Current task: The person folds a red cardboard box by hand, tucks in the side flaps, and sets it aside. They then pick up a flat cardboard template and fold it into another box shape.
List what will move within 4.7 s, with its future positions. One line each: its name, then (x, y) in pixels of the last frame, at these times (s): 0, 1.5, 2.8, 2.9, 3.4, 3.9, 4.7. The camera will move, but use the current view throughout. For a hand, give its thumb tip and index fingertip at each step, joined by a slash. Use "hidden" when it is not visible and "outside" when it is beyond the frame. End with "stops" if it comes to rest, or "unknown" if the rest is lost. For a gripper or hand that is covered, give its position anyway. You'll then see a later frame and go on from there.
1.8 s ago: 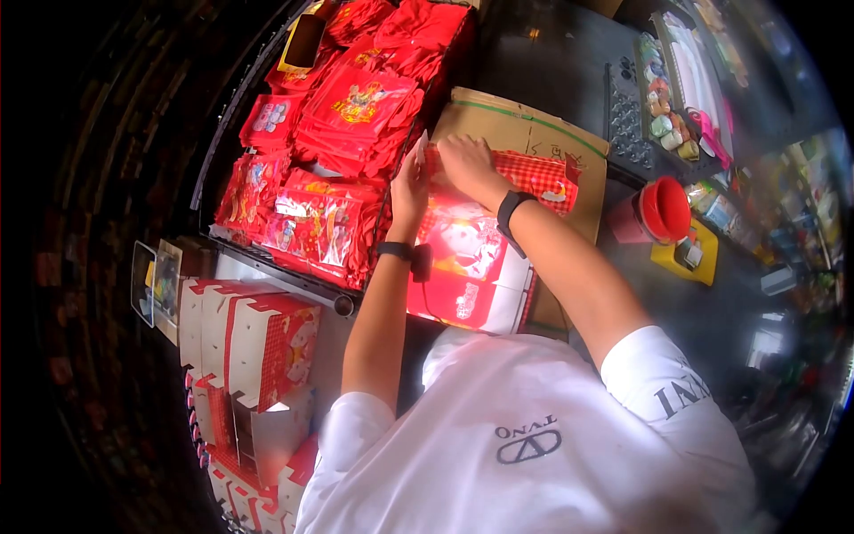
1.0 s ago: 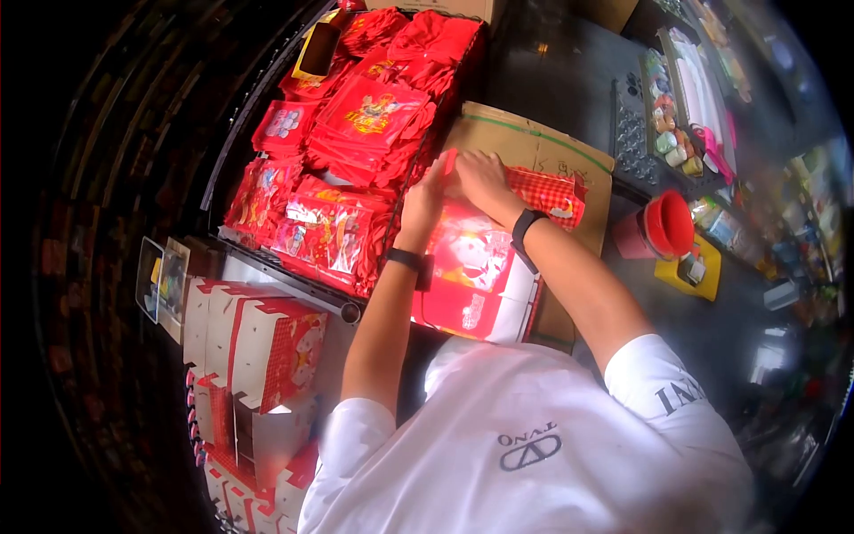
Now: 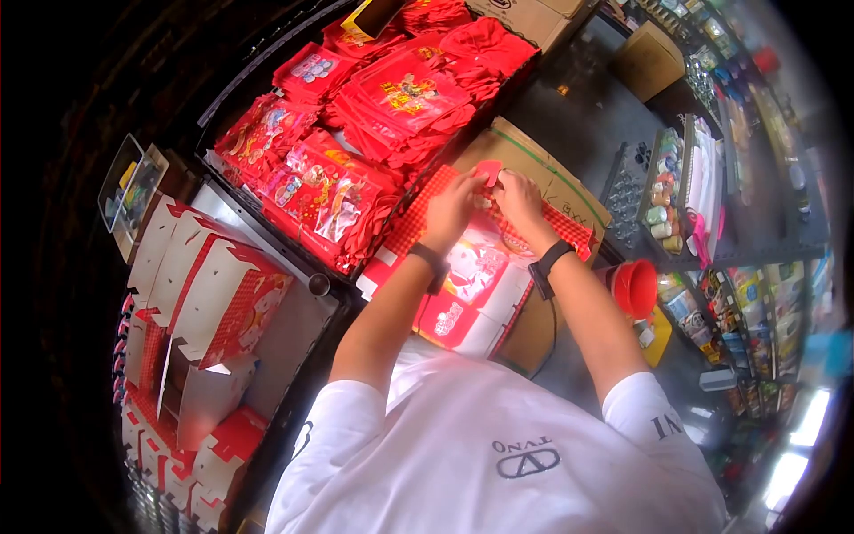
red printed cardboard gift box: (523, 224) (526, 246) (531, 248) (532, 248) (541, 241) (550, 240) (551, 241)
left hand: (470, 193)/(481, 176) (493, 235)/(496, 214) (491, 233)/(496, 216) (488, 235)/(492, 214) (485, 237)/(489, 213) (487, 231)/(488, 207) (498, 229)/(498, 207)
right hand: (495, 185)/(498, 182) (507, 227)/(502, 218) (509, 233)/(508, 223) (508, 232)/(508, 223) (511, 228)/(506, 223) (507, 229)/(514, 226) (515, 230)/(520, 227)

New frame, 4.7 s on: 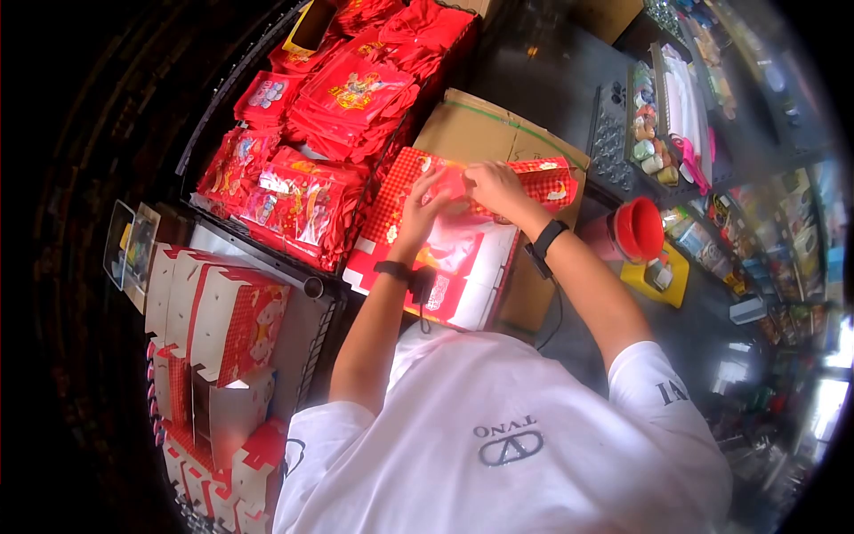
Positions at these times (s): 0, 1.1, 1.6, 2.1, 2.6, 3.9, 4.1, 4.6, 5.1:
red printed cardboard gift box: (507, 191) (464, 201) (462, 202) (464, 204) (471, 208) (467, 227) (454, 240) (448, 244) (434, 304)
left hand: (450, 192)/(445, 171) (414, 189)/(411, 158) (414, 167)/(417, 157) (423, 171)/(422, 152) (409, 201)/(415, 200) (404, 248)/(388, 214) (421, 293)/(421, 258) (377, 284)/(363, 249) (407, 367)/(394, 342)
right hand: (467, 189)/(472, 185) (578, 202)/(583, 195) (551, 210)/(552, 190) (549, 205)/(551, 186) (571, 224)/(553, 213) (551, 227)/(538, 222) (517, 232)/(501, 233) (519, 254)/(515, 244) (520, 317)/(524, 305)

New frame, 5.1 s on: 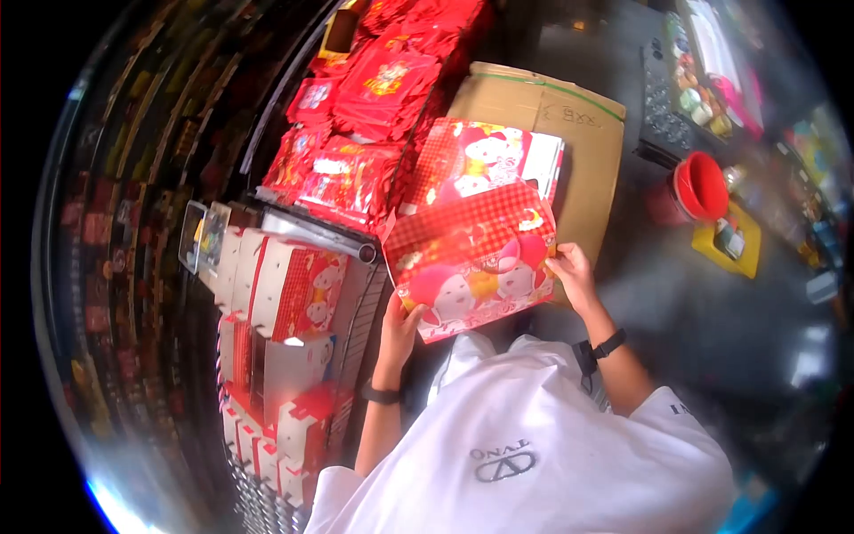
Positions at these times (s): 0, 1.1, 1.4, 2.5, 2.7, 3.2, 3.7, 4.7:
red printed cardboard gift box: (474, 260) (337, 294) (352, 297) (334, 317) stops
red and white cardboard box template: (483, 167) (483, 167) (483, 167) (473, 194) (483, 199) (474, 200) (493, 203) (471, 249)
left hand: (424, 306)/(414, 282) (304, 375)/(294, 366) (318, 368)/(310, 358) (320, 356)/(298, 346) (360, 336)/(345, 317) (441, 293)/(442, 294) (455, 252)/(455, 253) (392, 253)/(390, 252)
right hand: (547, 260)/(551, 249) (318, 291)/(322, 269) (336, 290)/(339, 271) (527, 263)/(531, 257) (523, 249)/(527, 250) (520, 235)/(514, 236) (536, 254)/(543, 261) (564, 194)/(557, 196)

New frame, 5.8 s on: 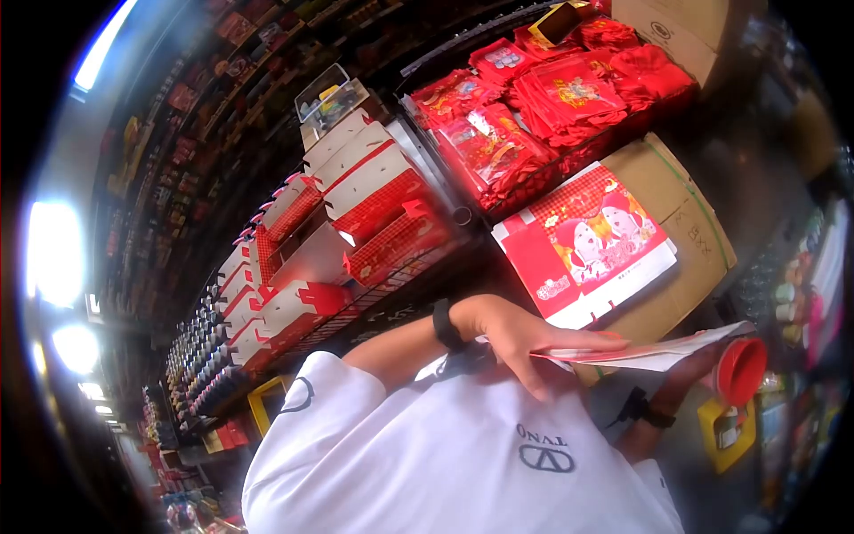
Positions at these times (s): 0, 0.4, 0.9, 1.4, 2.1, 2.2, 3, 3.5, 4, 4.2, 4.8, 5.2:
red and white cardboard box template: (640, 352) (637, 318) (638, 371) (610, 325) (625, 266) (637, 266) (584, 227) (555, 202) (550, 204) (539, 199) (630, 263) (654, 273)
left hand: (541, 404)/(624, 342) (553, 376)/(617, 285) (545, 415)/(641, 323) (549, 387)/(607, 274) (580, 320)/(592, 218) (589, 315)/(600, 213) (565, 264)/(565, 197) (527, 212)/(533, 221) (523, 208)/(527, 202) (523, 184)/(510, 198) (608, 253)/(626, 234) (613, 305)/(648, 276)
right hand: (712, 338)/(716, 333) (702, 335)/(708, 320) (706, 343)/(711, 326) (711, 333)/(716, 315) (628, 314)/(681, 284) (624, 311)/(689, 278) (577, 261)/(584, 254) (542, 208)/(557, 207) (551, 216)/(549, 245) (537, 211)/(544, 243) (610, 292)/(612, 288) (642, 327)/(643, 322)

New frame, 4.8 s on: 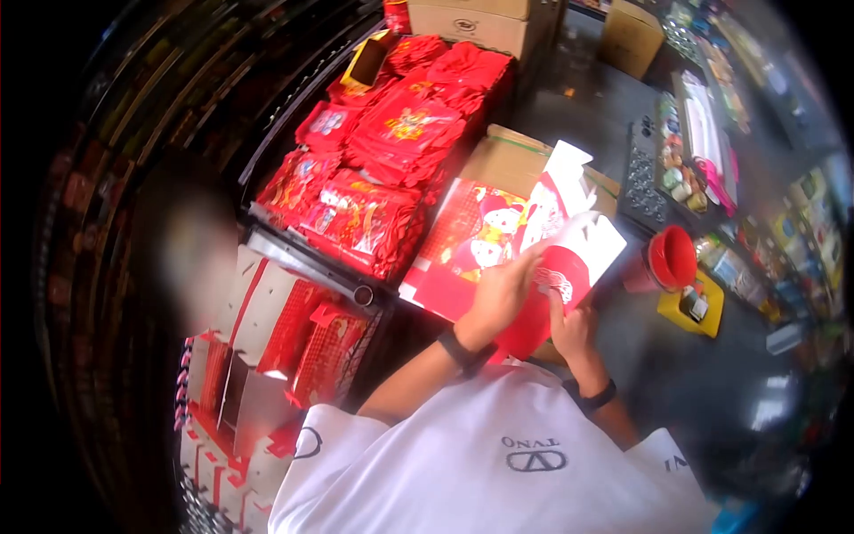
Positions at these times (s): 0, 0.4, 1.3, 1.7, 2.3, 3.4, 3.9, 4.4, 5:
red and white cardboard box template: (554, 260) (575, 254) (550, 239) (548, 230) (511, 231) (507, 234) (504, 251) (508, 270) (498, 281)
left hand: (533, 265)/(539, 240) (563, 303)/(578, 262) (484, 297)/(488, 287) (481, 291)/(484, 290) (487, 264)/(487, 242) (421, 250)/(434, 244) (415, 267)/(429, 263) (468, 294)/(469, 258) (452, 287)/(436, 263)
right hand: (551, 293)/(548, 287) (589, 298)/(584, 293) (581, 254)/(571, 249) (523, 282)/(528, 292) (510, 315)/(527, 323) (597, 279)/(601, 270) (600, 283)/(584, 262) (536, 297)/(547, 270) (547, 286)/(559, 287)

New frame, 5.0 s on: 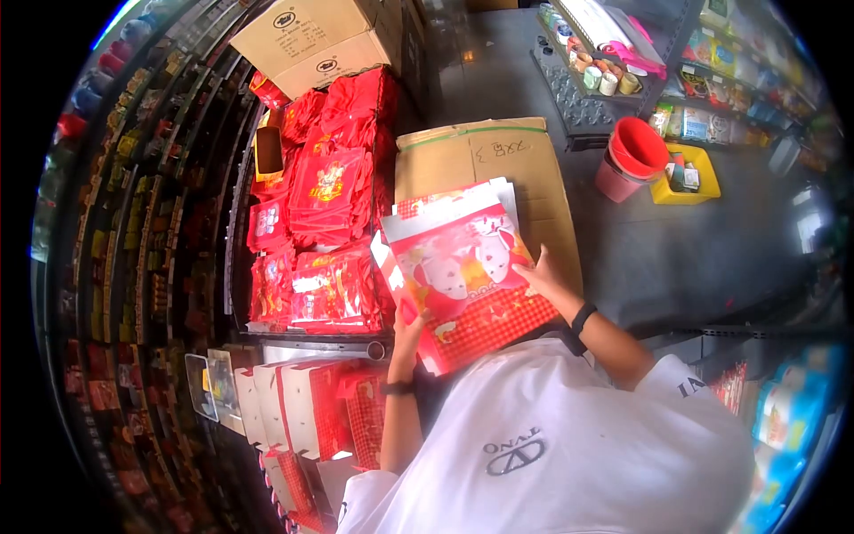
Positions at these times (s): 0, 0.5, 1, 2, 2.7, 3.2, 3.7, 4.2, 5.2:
red and white cardboard box template: (467, 280) (459, 249) (465, 245) (476, 305) (487, 300) (454, 258) (461, 211) (460, 272) (486, 300)
left hand: (428, 310)/(407, 295) (429, 306)/(394, 289) (462, 258)/(465, 266) (476, 290)/(482, 278) (444, 295)/(447, 291) (387, 291)/(389, 286) (447, 284)/(443, 281) (460, 272)/(459, 241) (481, 313)/(482, 266)
right hand: (514, 259)/(528, 251) (533, 245)/(535, 261) (491, 296)/(497, 264) (512, 278)/(509, 273) (520, 280)/(515, 270) (553, 233)/(579, 193) (489, 264)/(492, 258) (518, 277)/(540, 262) (511, 330)/(500, 263)

